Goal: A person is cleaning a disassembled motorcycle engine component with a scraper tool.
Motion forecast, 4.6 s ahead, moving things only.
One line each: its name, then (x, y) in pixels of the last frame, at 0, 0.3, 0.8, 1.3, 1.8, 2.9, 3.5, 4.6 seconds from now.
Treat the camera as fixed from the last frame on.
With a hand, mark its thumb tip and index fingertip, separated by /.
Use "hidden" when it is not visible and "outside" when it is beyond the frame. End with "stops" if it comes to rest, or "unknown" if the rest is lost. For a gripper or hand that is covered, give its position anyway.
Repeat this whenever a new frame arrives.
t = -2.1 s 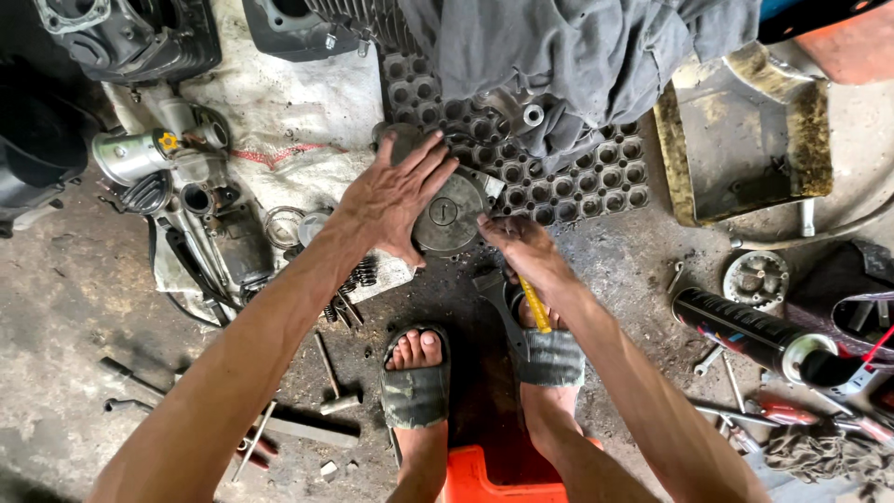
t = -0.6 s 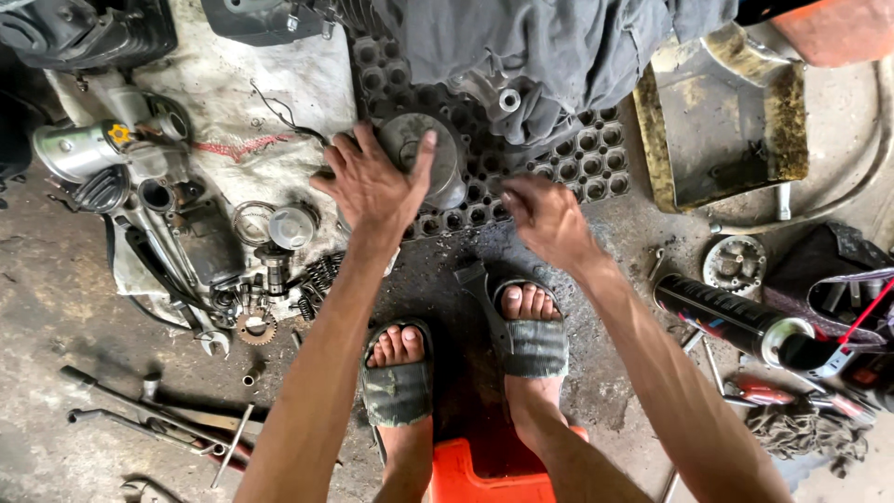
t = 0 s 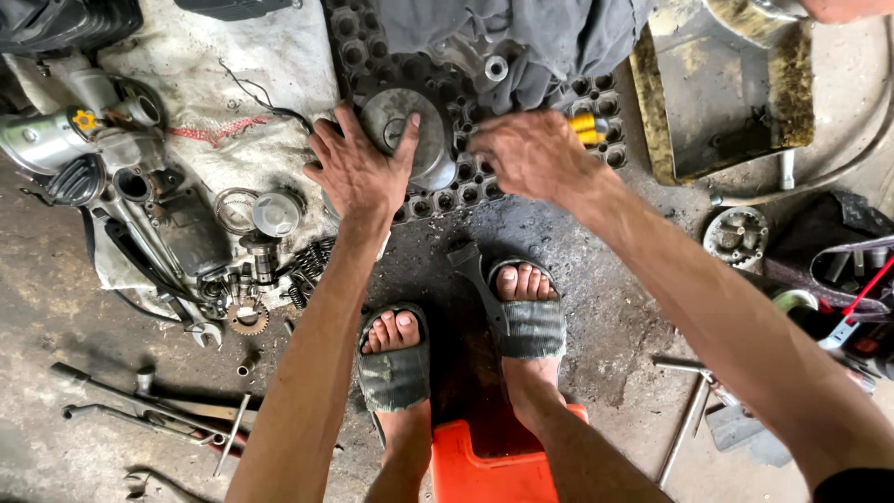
yellow utility knife: (581, 130) (572, 130) (574, 115) (574, 123) (574, 121) (577, 155) (581, 161) hidden
left hand: (418, 121)/(350, 114) (416, 120)/(349, 116) (416, 120)/(351, 117) (416, 121)/(347, 113) (414, 119)/(349, 116) (445, 205)/(396, 96) (445, 203)/(396, 96) (434, 192)/(396, 85)
right hand: (490, 151)/(478, 157) (483, 152)/(474, 152) (493, 151)/(474, 156) (489, 149)/(472, 150) (485, 150)/(482, 161) (487, 143)/(472, 147) (480, 145)/(470, 148) (501, 201)/(485, 201)

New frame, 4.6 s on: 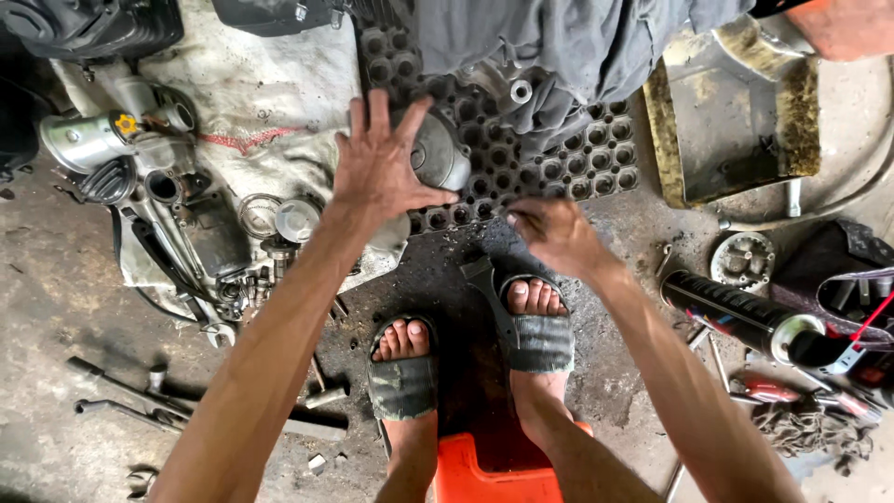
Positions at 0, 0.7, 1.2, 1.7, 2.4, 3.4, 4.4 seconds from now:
round gray metal engine cover: (426, 156) (405, 162) stops
yellow utility knife: hidden (563, 185) (561, 210) (551, 225) (552, 214) (574, 175) (556, 198)
left hand: (453, 202)/(423, 99) (422, 138)/(367, 113) (421, 137)/(368, 113) (420, 137)/(367, 113) (420, 136)/(368, 112) (423, 136)/(371, 111) (413, 133)/(367, 107)
right hand: (518, 214)/(502, 213) (478, 164)/(464, 170) (470, 180)/(470, 186) (466, 179)/(458, 188) (467, 170)/(464, 178) (477, 159)/(473, 165) (465, 177)/(465, 181)

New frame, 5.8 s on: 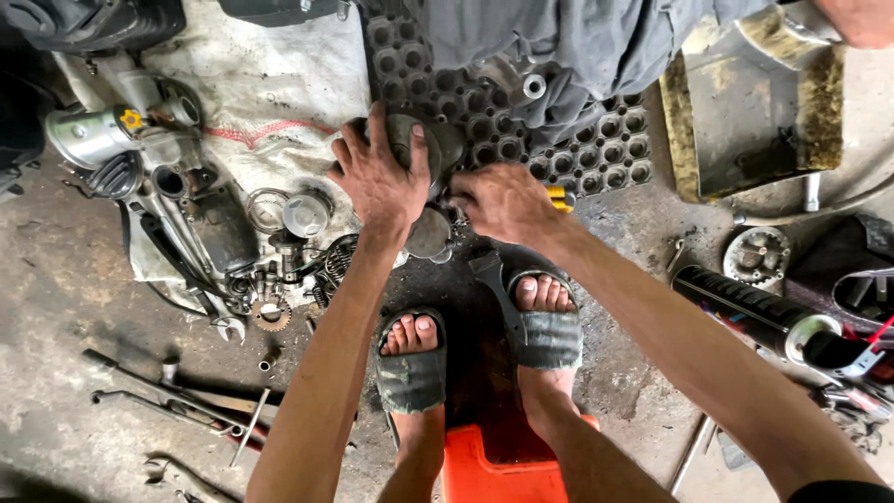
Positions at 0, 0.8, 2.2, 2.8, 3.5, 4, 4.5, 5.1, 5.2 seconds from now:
round gray metal engine cover: (418, 159) (420, 151) (414, 152) (416, 152) (402, 160) (394, 160) (382, 159) (375, 146) (371, 152)
dark gray scraper: (499, 292) (499, 292) (499, 292) (499, 292) (499, 292) (500, 291) (499, 235) (490, 193) (502, 196)
left hand: (414, 131)/(380, 106) (416, 123)/(384, 100) (414, 127)/(380, 103) (416, 125)/(382, 100) (385, 202)/(361, 178) (469, 250)/(388, 229) (461, 231)/(381, 216) stops
right hand: (460, 200)/(458, 200) (447, 200)/(453, 203) (477, 189)/(471, 194) (473, 185)/(462, 186) (518, 172)/(521, 156) (510, 294)/(482, 290) (477, 240)/(470, 220) (462, 205)/(463, 204) (466, 199)/(466, 198)

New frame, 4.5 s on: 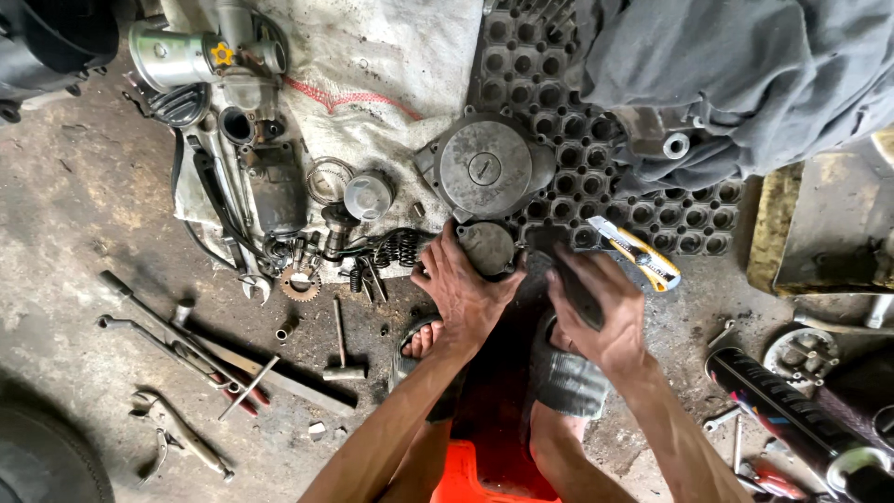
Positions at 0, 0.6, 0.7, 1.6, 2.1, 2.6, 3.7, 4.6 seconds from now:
round gray metal engine cover: (483, 175) (495, 168) (492, 175) (543, 189) stops
dark gray scraper: (570, 279) (579, 237) (595, 245) (652, 259) stops
gray cloth: (733, 78) (733, 78) (733, 78) (733, 78) outside (778, 20) (743, 23) (723, 20)
left hand: (528, 261)/(449, 223) (526, 262)/(450, 221) (526, 261)/(449, 220) (539, 269)/(443, 202) (657, 134)/(645, 118) (690, 108)/(677, 97) (515, 102)/(536, 36) (486, 245)/(435, 199)
right hand: (547, 279)/(546, 257) (542, 238)/(543, 238) (549, 234)/(550, 234) (693, 234)/(736, 207) (750, 269)/(722, 273) (874, 320)/(805, 315) (551, 272)/(546, 257) (496, 249)/(492, 213)

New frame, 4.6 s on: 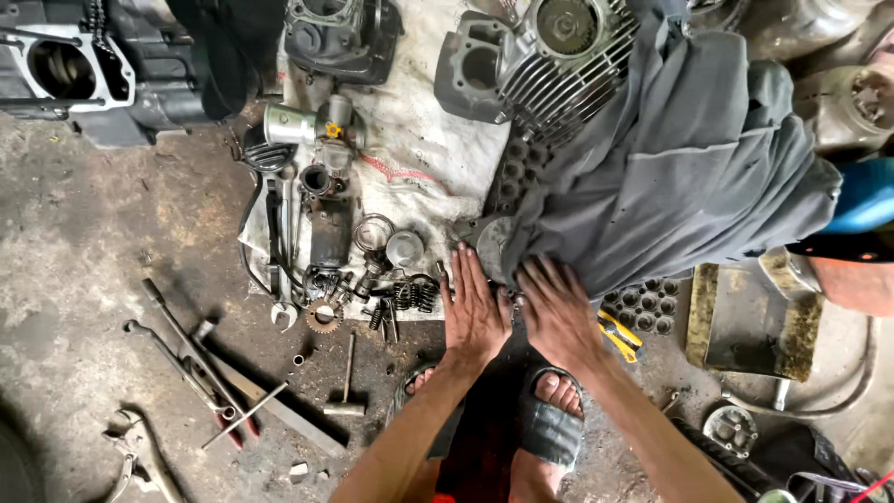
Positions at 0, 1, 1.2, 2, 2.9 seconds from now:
round gray metal engine cover: (492, 251) (529, 268) (527, 260) (510, 256) hidden
gray cloth: (670, 168) (685, 173) (689, 170) (682, 179) (672, 174)
left hand: (504, 292)/(471, 251) (514, 298)/(493, 253) (546, 324)/(487, 255) (505, 308)/(473, 243) (519, 171)/(492, 197)
right hand: (516, 292)/(513, 267) (555, 236)/(556, 230) (551, 226)/(544, 234) (534, 327)/(532, 303) (526, 266)/(525, 243)

